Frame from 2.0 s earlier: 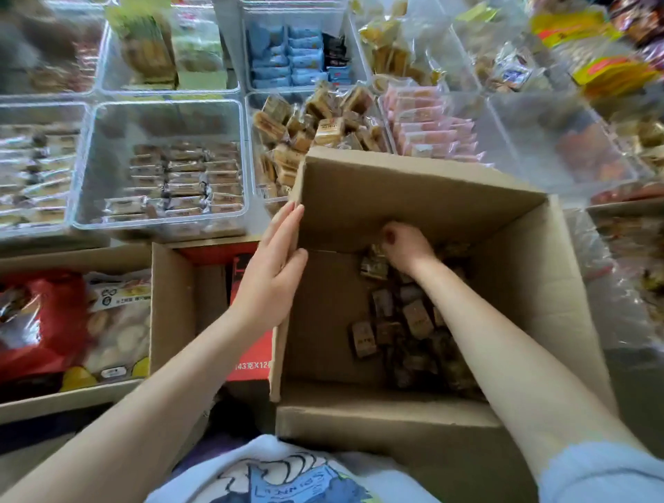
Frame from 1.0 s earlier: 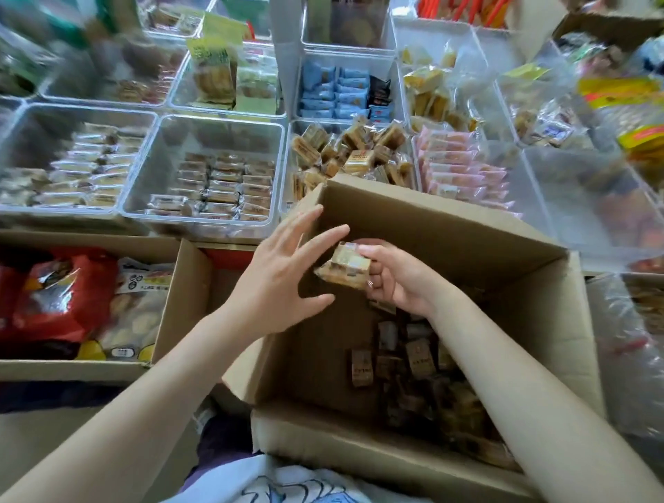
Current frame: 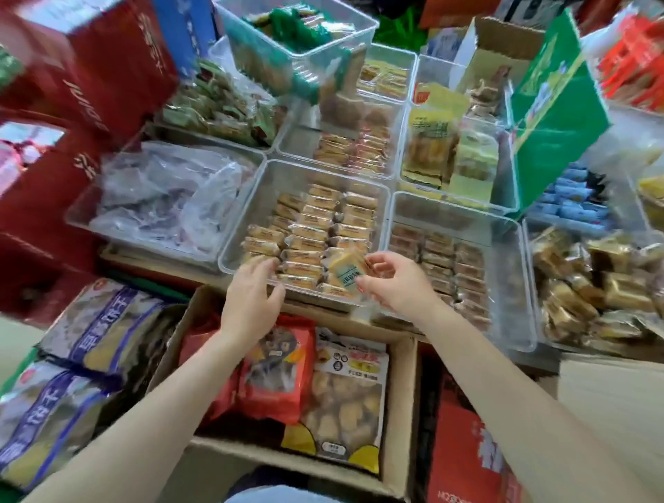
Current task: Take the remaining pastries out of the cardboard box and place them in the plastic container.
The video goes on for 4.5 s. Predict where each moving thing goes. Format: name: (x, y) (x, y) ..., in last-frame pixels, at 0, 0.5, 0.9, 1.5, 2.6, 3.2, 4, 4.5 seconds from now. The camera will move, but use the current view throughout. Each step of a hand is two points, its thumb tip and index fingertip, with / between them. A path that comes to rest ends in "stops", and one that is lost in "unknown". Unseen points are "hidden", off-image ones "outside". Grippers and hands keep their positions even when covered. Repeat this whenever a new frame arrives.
yellow wrapped pastry: (349, 271) (271, 208) (262, 222) (269, 222) stops
yellow wrapped pastry: hidden hidden hidden hidden (608, 437) outside (279, 191) (268, 200)
left hand: (281, 282)/(272, 260) (260, 265)/(243, 238) (260, 266)/(244, 235) (493, 378)/(482, 343) outside outside (258, 258)/(252, 232) (266, 263)/(265, 253)
right hand: (356, 278)/(361, 262) (273, 215)/(278, 205) (282, 236)/(272, 209) (568, 332)/(549, 328) (593, 437)/(593, 427) outside/(657, 393) (285, 203)/(292, 188) (291, 204)/(280, 191)

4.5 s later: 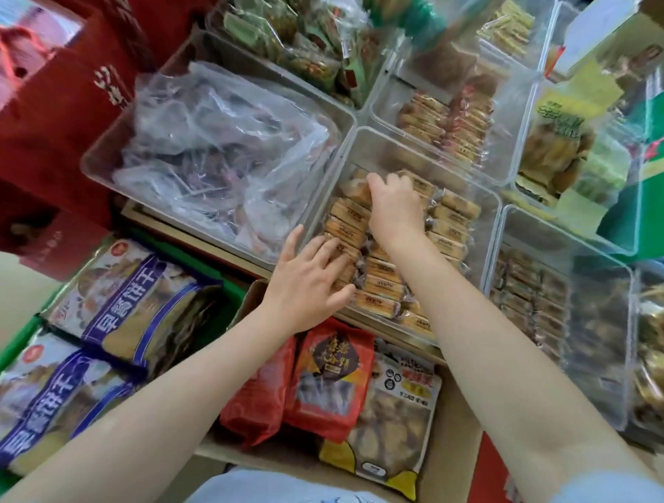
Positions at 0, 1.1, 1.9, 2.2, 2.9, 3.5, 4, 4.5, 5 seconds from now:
brown wrapped pastry: hidden hidden hidden hidden outside (537, 443) (538, 306) (486, 317) (489, 317)
left hand: (352, 282)/(341, 258) (453, 376)/(432, 348) outside outside outside (597, 462)/(597, 421) (477, 379)/(482, 330) (466, 378)/(483, 330) outside
right hand: (386, 202)/(373, 179) (502, 376)/(485, 372) outside outside outside (585, 469)/(597, 480) (562, 325)/(567, 317) (505, 353)/(497, 323) outside

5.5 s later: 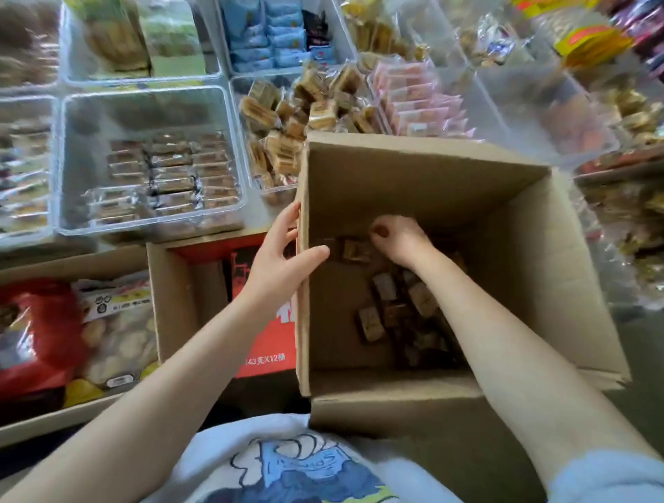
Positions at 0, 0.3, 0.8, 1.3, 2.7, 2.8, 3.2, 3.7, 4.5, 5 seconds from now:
brown wrapped pastry: (355, 251) (355, 251) (336, 243) (252, 177) (109, 180) stops
brown wrapped pastry: hidden hidden hidden hidden hidden hidden hidden hidden (385, 252) (305, 183)
left hand: (329, 246)/(304, 197) (329, 244)/(305, 197) (331, 244)/(306, 197) (240, 197)/(226, 166) (76, 265)/(54, 206) (74, 256)/(61, 206) (294, 281)/(309, 243) (361, 267)/(360, 234) (356, 261)/(358, 228) (331, 216)/(276, 144)
right hand: (373, 234)/(367, 229) (371, 258)/(366, 243) (339, 258)/(341, 249) (245, 210)/(260, 165) (101, 210)/(99, 193) (107, 207)/(105, 200) (350, 216)/(341, 230) (376, 281)/(366, 268) (379, 237)/(377, 245) (322, 165)/(291, 173)

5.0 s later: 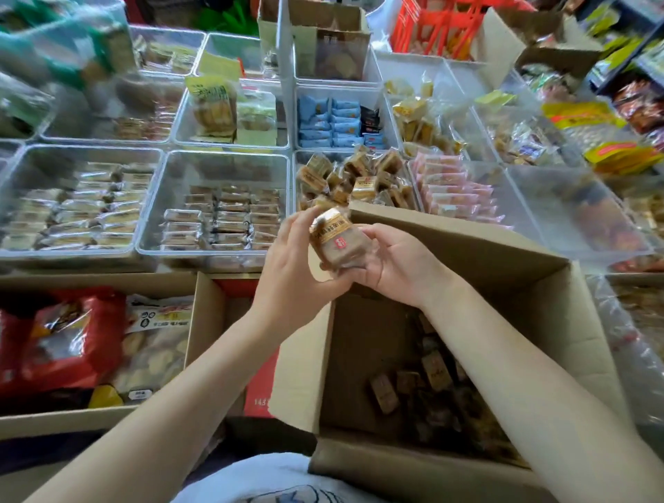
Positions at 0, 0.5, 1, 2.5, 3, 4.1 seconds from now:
brown wrapped pastry: (340, 241) (194, 208) (181, 199) (186, 208) stops
left hand: (357, 269)/(323, 209) (181, 242)/(153, 193) (140, 244)/(130, 220) (374, 348)/(382, 308) (372, 342)/(378, 311) (200, 219)/(204, 195)
right hand: (357, 228)/(330, 231) (198, 215)/(209, 209) (189, 202)/(193, 193) (378, 329)/(380, 330) (372, 386)/(372, 363) (221, 221)/(224, 225)

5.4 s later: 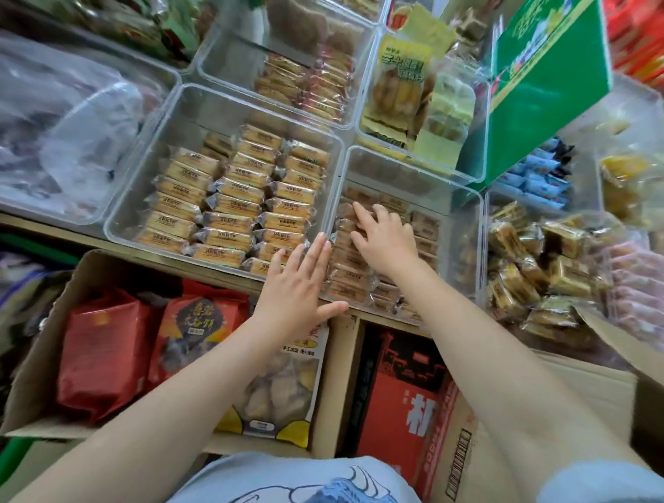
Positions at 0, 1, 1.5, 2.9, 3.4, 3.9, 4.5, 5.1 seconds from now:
brown wrapped pastry: (348, 224) (358, 212) stops
brown wrapped pastry: hidden (538, 465) (543, 444) (408, 202) (359, 201) stops
left hand: (349, 299)/(324, 239) outside/(631, 476) outside/(636, 474) (341, 270)/(333, 235) (352, 289)/(330, 239) (353, 287)/(335, 237) (611, 486)/(593, 457) outside/(625, 474)
right hand: (354, 229)/(358, 201) (543, 444)/(534, 427) (533, 427)/(528, 411) (415, 210)/(419, 194) (356, 200)/(364, 191) (351, 215)/(357, 189) outside/(646, 458) (567, 486)/(552, 470)

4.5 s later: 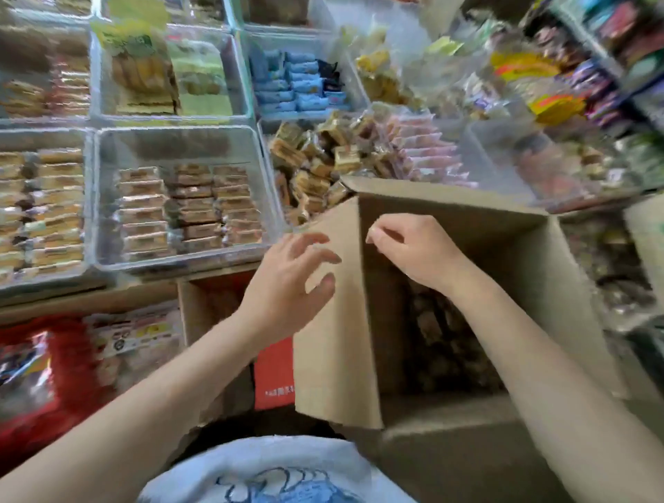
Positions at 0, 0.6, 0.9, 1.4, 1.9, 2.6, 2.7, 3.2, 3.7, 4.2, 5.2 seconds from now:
brown wrapped pastry: hidden (430, 329) (428, 318) (346, 224) (145, 191) (136, 166) (134, 165) (125, 168) (139, 164) stops
left hand: (332, 273)/(335, 265) (416, 291)/(398, 272) (419, 291)/(404, 273) (348, 230)/(332, 201) (123, 215)/(95, 182) (138, 256)/(87, 204) (138, 255)/(87, 203) (140, 255)/(84, 202) (303, 268)/(302, 237) (418, 305)/(404, 283) (343, 226)/(337, 219)
right hand: (373, 228)/(372, 246) (428, 319)/(420, 315) (424, 318)/(421, 307) (368, 239)/(358, 224) (155, 205)/(156, 186) (135, 165)/(136, 163) (125, 161)/(132, 162) (118, 175)/(123, 156) (346, 202)/(341, 211) (459, 294)/(446, 276) (385, 196)/(365, 224)

